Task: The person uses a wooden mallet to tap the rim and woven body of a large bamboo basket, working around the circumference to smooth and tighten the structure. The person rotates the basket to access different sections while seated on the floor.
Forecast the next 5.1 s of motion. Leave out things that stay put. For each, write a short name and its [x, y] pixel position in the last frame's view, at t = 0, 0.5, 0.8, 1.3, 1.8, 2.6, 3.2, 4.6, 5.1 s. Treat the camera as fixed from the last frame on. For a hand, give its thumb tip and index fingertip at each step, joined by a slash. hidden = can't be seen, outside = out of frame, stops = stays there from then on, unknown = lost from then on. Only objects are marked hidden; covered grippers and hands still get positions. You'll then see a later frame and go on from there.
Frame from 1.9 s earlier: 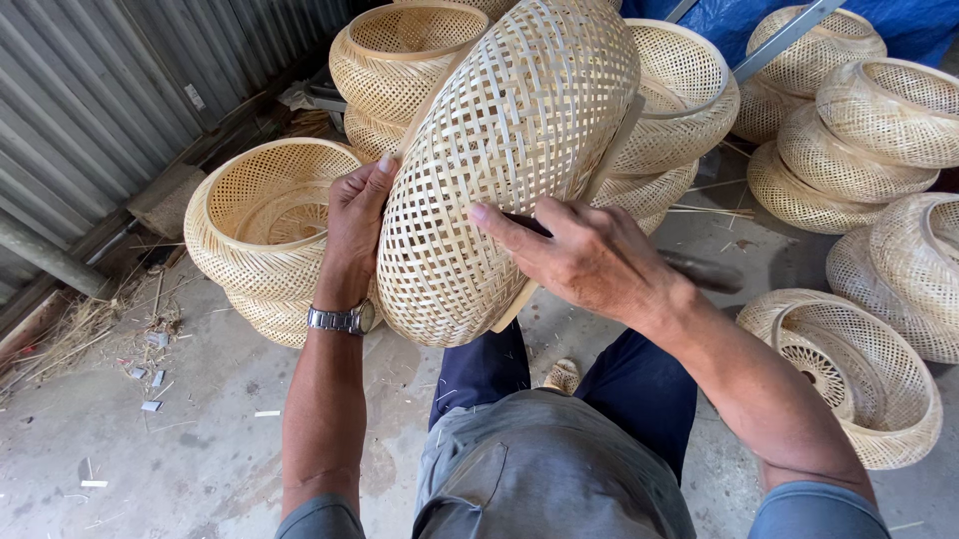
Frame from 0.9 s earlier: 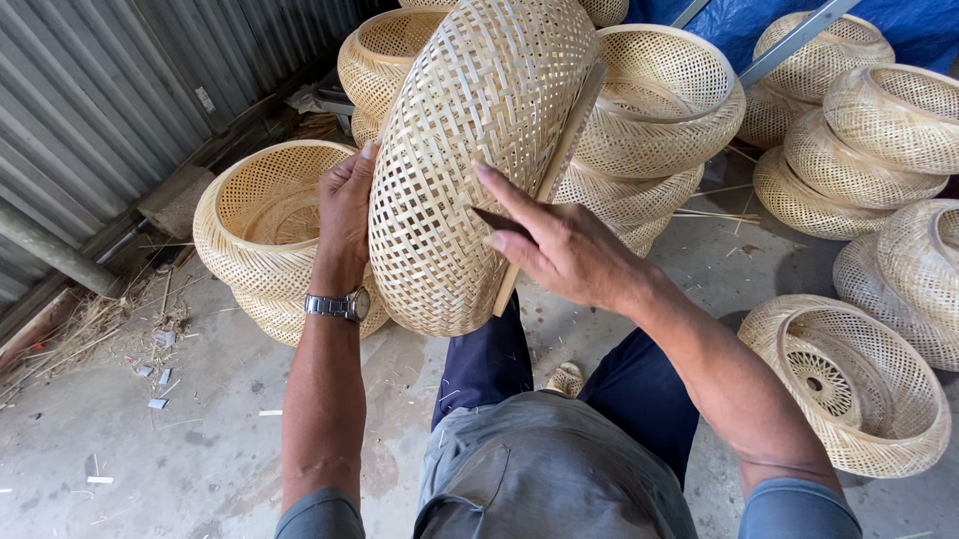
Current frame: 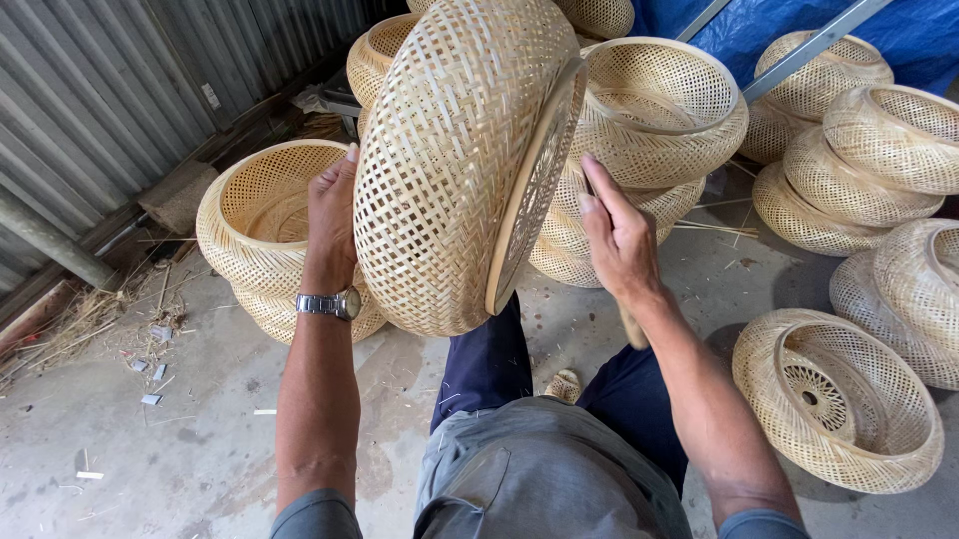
knife with wooden handle: [611, 265] [566, 296] [546, 285] [555, 256] [570, 251] [585, 292] [637, 146] [634, 134] [602, 152]
left hand: [351, 150]/[380, 159] [340, 138]/[366, 156] [346, 135]/[372, 149] [368, 177]/[400, 194] [364, 135]/[388, 137] [370, 187]/[398, 190] [377, 182]/[412, 204] stops
right hand: [589, 200]/[597, 154] [525, 254]/[526, 253] [496, 241]/[510, 247] [523, 209]/[539, 232] [542, 189]/[548, 216] [546, 222]/[540, 227] [508, 171]/[463, 107] [484, 134]/[453, 108] [482, 84]/[449, 48]

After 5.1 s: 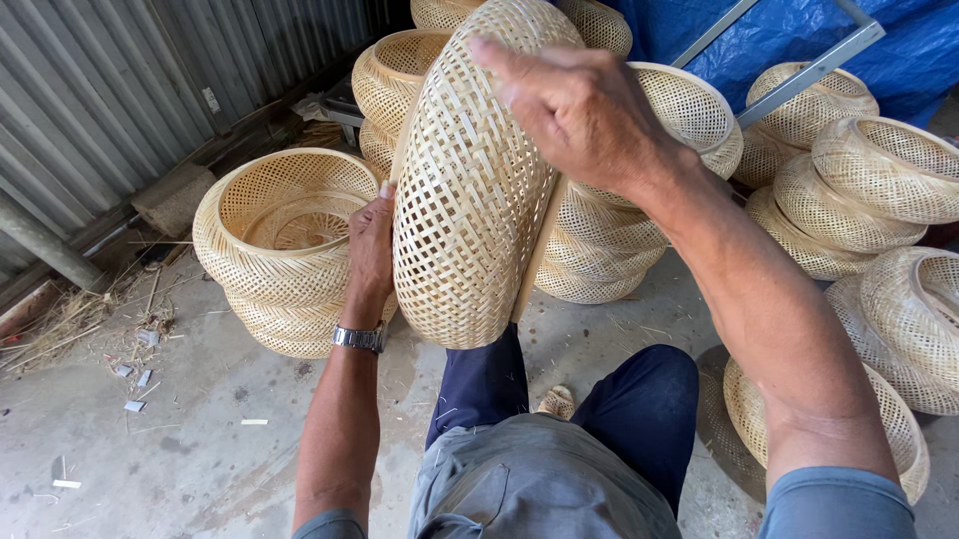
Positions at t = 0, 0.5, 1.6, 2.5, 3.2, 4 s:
large woven bamboo basket: [484, 171] [467, 167] [460, 170] [467, 173] [493, 173] [479, 174]
knife with wooden handle: [606, 169] [578, 184] hidden [600, 283] [581, 266] [578, 275]
left hand: [388, 189]/[417, 219] [393, 202]/[427, 214] [415, 218]/[447, 234] [377, 178]/[401, 194] [387, 142]/[410, 171] [377, 168]/[403, 171]
right hand: [495, 100]/[466, 65] [492, 156]/[486, 100] [491, 145]/[472, 111] [563, 230]/[565, 244] [551, 216]/[566, 237] [553, 207]/[549, 227]

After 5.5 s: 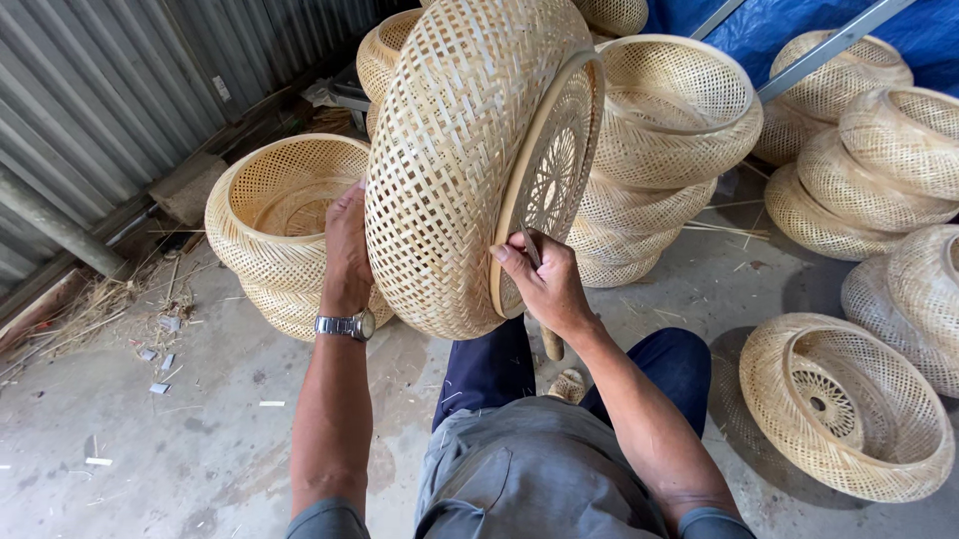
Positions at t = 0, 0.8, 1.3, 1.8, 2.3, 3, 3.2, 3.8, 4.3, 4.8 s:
knife with wooden handle: [541, 298] [543, 315] [547, 280] [556, 271] [574, 295] [600, 261] [609, 249] [592, 229] stops
left hand: [363, 181]/[385, 174] [357, 199]/[387, 199] [374, 213]/[398, 198] [380, 201]/[405, 197] [365, 201]/[389, 190] [373, 173]/[404, 171] [373, 172]/[406, 173] [377, 177]/[408, 177] stops
right hand: [499, 250]/[506, 259] [496, 265]/[505, 272] [508, 229]/[513, 238] [522, 218]/[523, 223] [530, 243]/[531, 229] [550, 229]/[544, 209] [536, 222]/[537, 161] [503, 223]/[486, 157] [508, 206]/[493, 162] [502, 224]/[477, 167]

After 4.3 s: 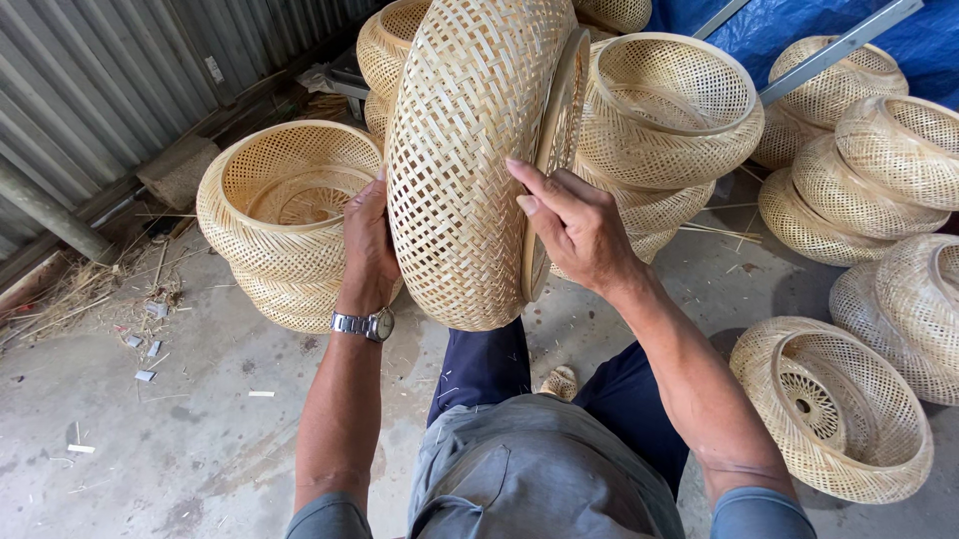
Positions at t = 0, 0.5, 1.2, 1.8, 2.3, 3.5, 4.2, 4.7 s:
large woven bamboo basket: [484, 156] [486, 155] [485, 150] [484, 156] [489, 147] [527, 158] [534, 163] [536, 161]
knife with wooden handle: [601, 230] [600, 229] [566, 311] [571, 303] [577, 283] [623, 243] [626, 258] [626, 258]
left hand: [381, 173]/[409, 170] [382, 174]/[410, 173] [382, 171]/[410, 168] [386, 165]/[416, 165] [407, 175]/[431, 169] [420, 207]/[447, 218] [431, 73]/[439, 77] [463, 80]/[457, 53]
right hand: [519, 204]/[506, 159] [511, 222]/[490, 163] [478, 332]/[447, 310] [535, 256]/[541, 250] [557, 233]/[557, 234] [616, 172]/[608, 179] [619, 192]/[610, 192] [617, 192]/[607, 193]

